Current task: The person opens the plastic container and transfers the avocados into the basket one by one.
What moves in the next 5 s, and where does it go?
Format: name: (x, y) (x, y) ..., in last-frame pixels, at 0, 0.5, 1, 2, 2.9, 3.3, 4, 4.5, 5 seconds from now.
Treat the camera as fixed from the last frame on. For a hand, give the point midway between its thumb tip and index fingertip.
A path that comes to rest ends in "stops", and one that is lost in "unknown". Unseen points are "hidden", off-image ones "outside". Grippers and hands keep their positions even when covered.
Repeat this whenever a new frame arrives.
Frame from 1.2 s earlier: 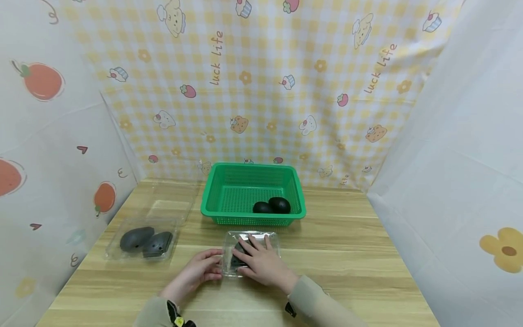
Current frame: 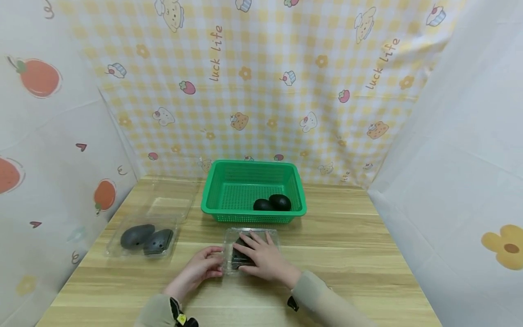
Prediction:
dark avocado: hidden (262, 259) (262, 259) (259, 255) (258, 262) (256, 264) (253, 267) (247, 272) (242, 273)
left hand: (219, 256) (219, 257) (220, 256) (221, 257) (218, 254) (217, 251) (218, 246) (221, 241) (222, 237)
right hand: (233, 258) (250, 258) (259, 257) (259, 252) (260, 244) (260, 243) (265, 237) (279, 239) (283, 242)

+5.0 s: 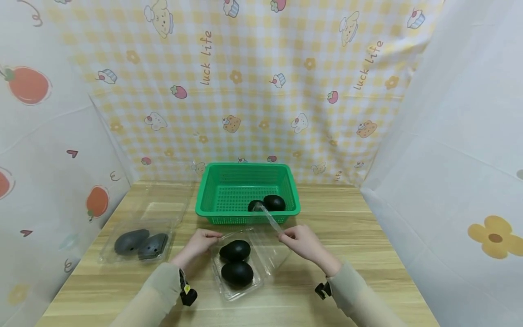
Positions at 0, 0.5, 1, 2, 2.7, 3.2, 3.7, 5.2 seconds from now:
dark avocado: (237, 273) (232, 271) (229, 266) (229, 264) stops
left hand: (217, 239) (220, 234) (220, 230) (214, 229) (208, 243) stops
right hand: (277, 241) (287, 248) (294, 258) (295, 266) (292, 268) (291, 267) (292, 264) (238, 242)

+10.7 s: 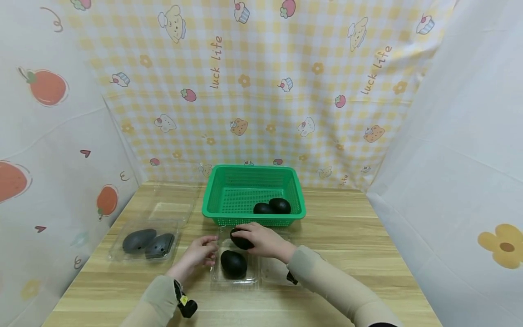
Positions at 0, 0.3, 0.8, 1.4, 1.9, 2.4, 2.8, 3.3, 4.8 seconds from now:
dark avocado: (243, 239) (245, 237) (246, 235) (248, 230) (249, 226) (249, 220) (249, 216) (249, 211) (244, 198)
right hand: (236, 244) (238, 242) (239, 241) (241, 235) (242, 232) (242, 226) (242, 222) (242, 217) (236, 202)

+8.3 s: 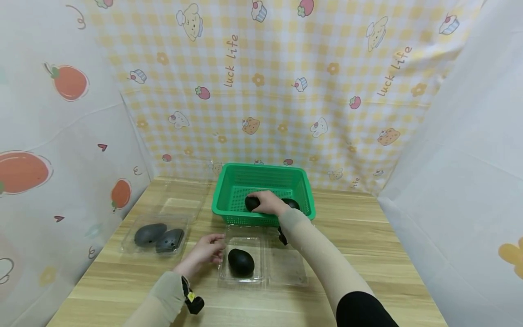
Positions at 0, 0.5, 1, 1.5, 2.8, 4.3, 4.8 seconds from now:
right hand: (246, 204) (247, 205) (248, 207) (249, 208) (251, 202) (227, 260) (226, 262)

